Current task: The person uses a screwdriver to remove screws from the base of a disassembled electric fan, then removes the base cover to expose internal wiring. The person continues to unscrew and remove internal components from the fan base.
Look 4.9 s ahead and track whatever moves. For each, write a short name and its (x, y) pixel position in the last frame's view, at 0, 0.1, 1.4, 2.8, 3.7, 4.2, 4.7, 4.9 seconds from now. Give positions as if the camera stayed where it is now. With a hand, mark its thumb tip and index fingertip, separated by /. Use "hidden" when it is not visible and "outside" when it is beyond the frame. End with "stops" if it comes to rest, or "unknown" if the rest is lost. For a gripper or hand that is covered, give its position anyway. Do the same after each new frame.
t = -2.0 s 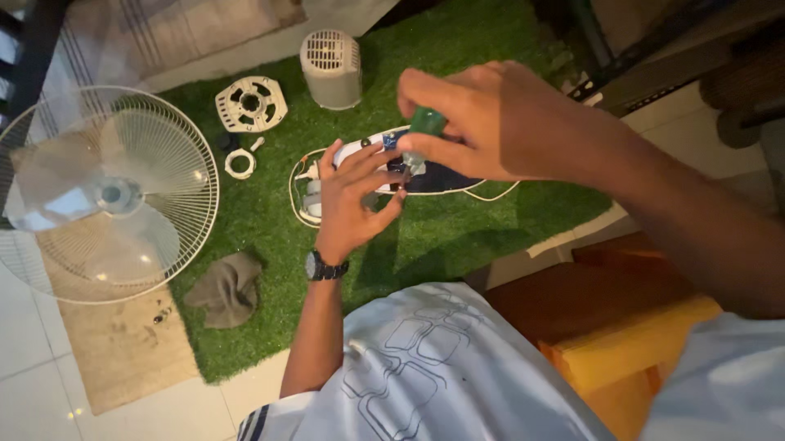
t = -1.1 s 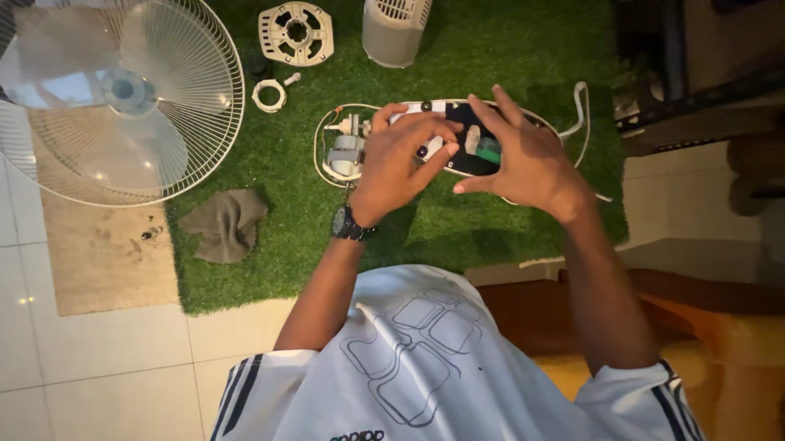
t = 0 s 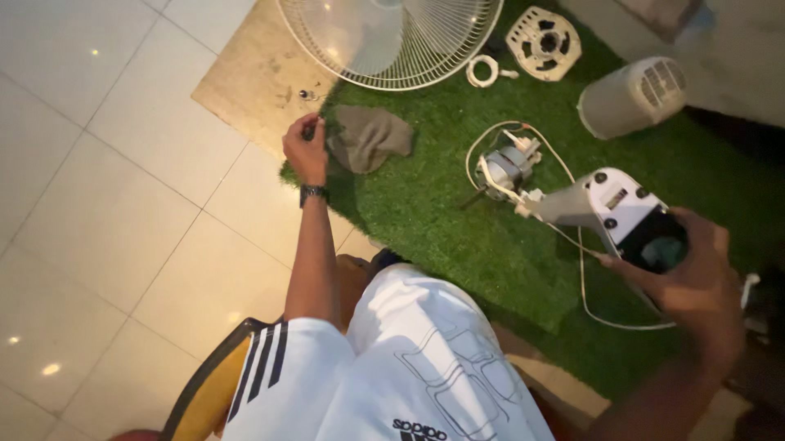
green-handled screwdriver: (660, 252) (661, 253) (663, 259) (579, 201) (747, 148) (712, 118) (705, 121) (702, 122)
white and navy fan base with motor: (626, 227) (628, 224) (612, 224) (561, 191) (568, 198) stops
left hand: (319, 119)/(314, 114) (311, 118)/(305, 113) (563, 230)/(578, 177) (574, 163)/(583, 138) (567, 165)/(566, 152) (567, 170)/(572, 152) (567, 172)/(575, 158) (570, 172)/(576, 158)
right hand: (607, 267)/(679, 216) (607, 269)/(678, 217) (603, 269)/(665, 207) (531, 231)/(576, 159) outside (767, 92)/(731, 78) (760, 94)/(730, 75) (750, 95)/(726, 76)

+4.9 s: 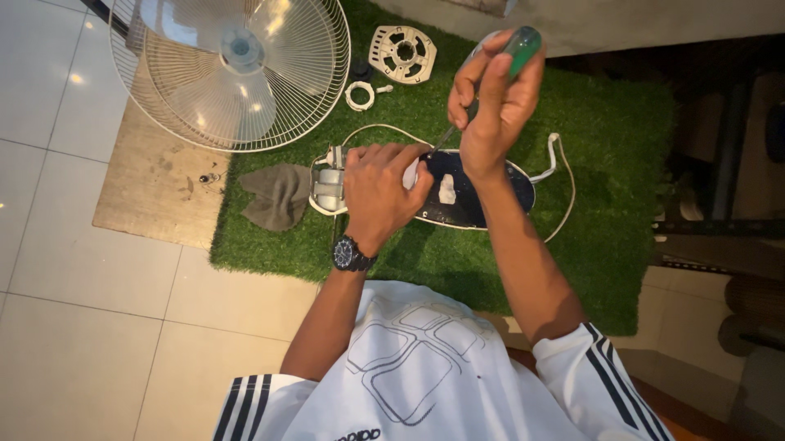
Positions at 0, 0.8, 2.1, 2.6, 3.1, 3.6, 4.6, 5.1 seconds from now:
green-handled screwdriver: (485, 93) (481, 98) (465, 106) (475, 110) (470, 111) (463, 97) (471, 105) (473, 104)
right hand: (502, 63)/(486, 53) (510, 73)/(498, 44) (480, 65)/(476, 59) (477, 82)/(493, 57) (462, 118)/(480, 91) (452, 96)/(485, 69) (462, 115)/(459, 62) (473, 116)/(475, 71)

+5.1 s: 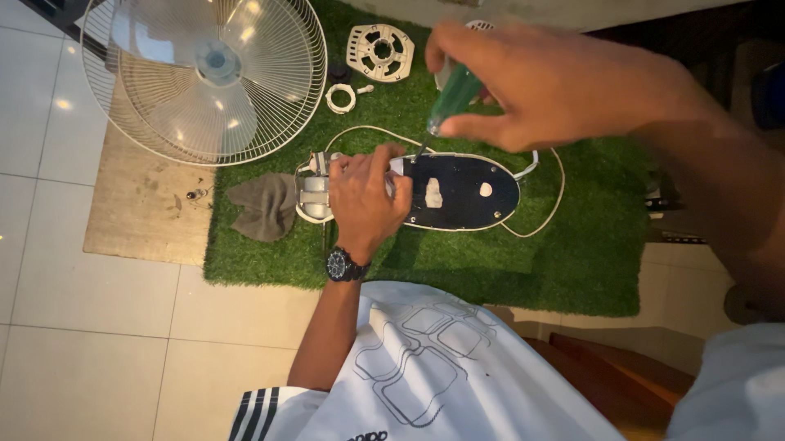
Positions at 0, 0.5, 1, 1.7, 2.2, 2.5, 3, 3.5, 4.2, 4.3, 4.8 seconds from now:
green-handled screwdriver: (446, 108) (449, 107) (448, 116) (445, 111) (444, 109) (448, 109) (452, 111) (480, 102) (498, 125) (493, 142) (478, 147)
left hand: (398, 172)/(399, 154) (396, 172)/(400, 154) (405, 168)/(403, 156) (414, 167)/(413, 151) (419, 170)/(409, 149) (419, 169)/(413, 150) (419, 171)/(420, 149) (417, 166)/(418, 150) (420, 162)/(423, 153) (419, 162)/(421, 152) (416, 163)/(421, 146)
right hand: (447, 120)/(446, 75) (453, 113)/(453, 76) (444, 115)/(467, 82) (435, 127)/(425, 83) (443, 123)/(439, 76) (448, 124)/(445, 73) (450, 104)/(460, 75) (490, 96)/(486, 63) (497, 173)/(494, 126) (468, 236)/(485, 135) (449, 240)/(471, 138)

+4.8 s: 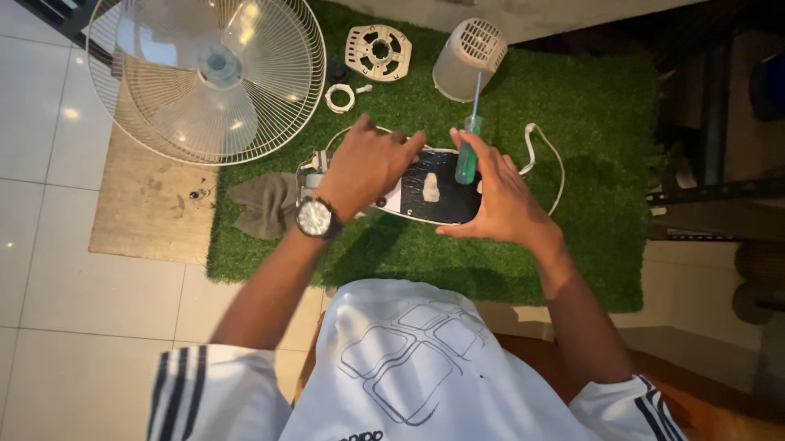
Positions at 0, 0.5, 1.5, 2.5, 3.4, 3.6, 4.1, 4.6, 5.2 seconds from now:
green-handled screwdriver: (470, 141) (468, 142) (450, 139) (464, 142) (497, 148) (543, 160) (555, 175) (540, 171) (529, 172)
white and navy fan base with motor: (417, 185) (415, 185) (400, 186) stops
small metal screw: hidden (427, 138) (207, 195) hidden hidden hidden hidden hidden hidden
left hand: (409, 158)/(414, 141) (424, 143)/(416, 129) (210, 197)/(205, 194) (449, 220)/(418, 153) (466, 242)/(456, 152) (475, 230)/(460, 153) (469, 224)/(462, 157) (469, 223)/(459, 156) (458, 248)/(458, 155)
right hand: (442, 235)/(463, 132) (441, 235)/(462, 132) (433, 230)/(444, 135) (438, 228)/(458, 136) (464, 227)/(499, 139) (513, 181)/(533, 143) (564, 168)/(555, 156) (542, 165)/(535, 158) (500, 185)/(542, 135)

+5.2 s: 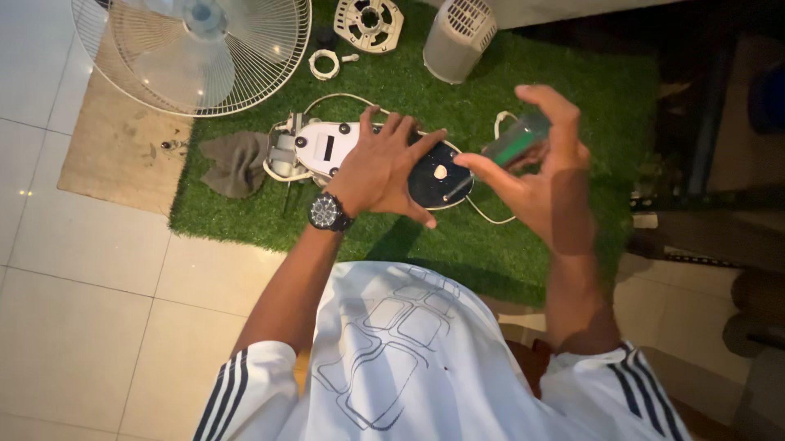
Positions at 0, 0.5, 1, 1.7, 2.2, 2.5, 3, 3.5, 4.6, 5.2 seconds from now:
green-handled screwdriver: (503, 152) (467, 178) (477, 165) (489, 154) (496, 158) (499, 162) (500, 163) (502, 163) (497, 167) (485, 155)
small metal screw: (444, 198) (444, 202) (447, 200) (458, 200) (462, 199) (459, 199) (461, 200) (460, 200) (459, 199) (453, 199)
left hand: (431, 231)/(439, 131) (418, 220)/(438, 134) (419, 216)/(438, 134) (426, 217)/(444, 135) (430, 216)/(443, 135) (428, 217)/(443, 134) (428, 217)/(445, 135) (428, 216)/(446, 135) (424, 220)/(445, 139) (421, 218)/(441, 136)
right hand: (471, 163)/(521, 111) (459, 168)/(479, 149) (477, 164)/(481, 127) (474, 173)/(473, 131) (479, 185)/(463, 145) (493, 177)/(486, 150) (499, 178)/(485, 145) (501, 179)/(500, 149) (487, 191)/(451, 150) (492, 191)/(502, 130)

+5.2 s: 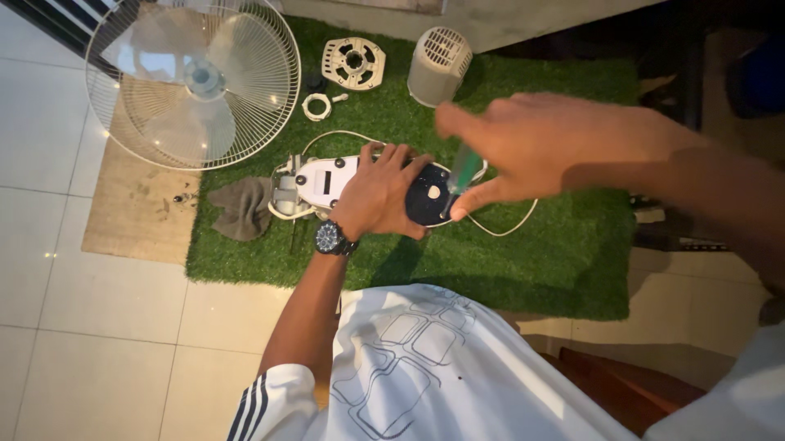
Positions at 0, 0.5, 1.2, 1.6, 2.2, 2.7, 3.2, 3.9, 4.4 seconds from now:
right hand: (473, 204)/(477, 146) (464, 193)/(467, 154) (449, 206)/(422, 178) (457, 207)/(437, 181) (447, 196)/(447, 151) (462, 194)/(465, 150) (460, 188)/(454, 144) (471, 183)/(469, 152) (461, 185)/(476, 154)

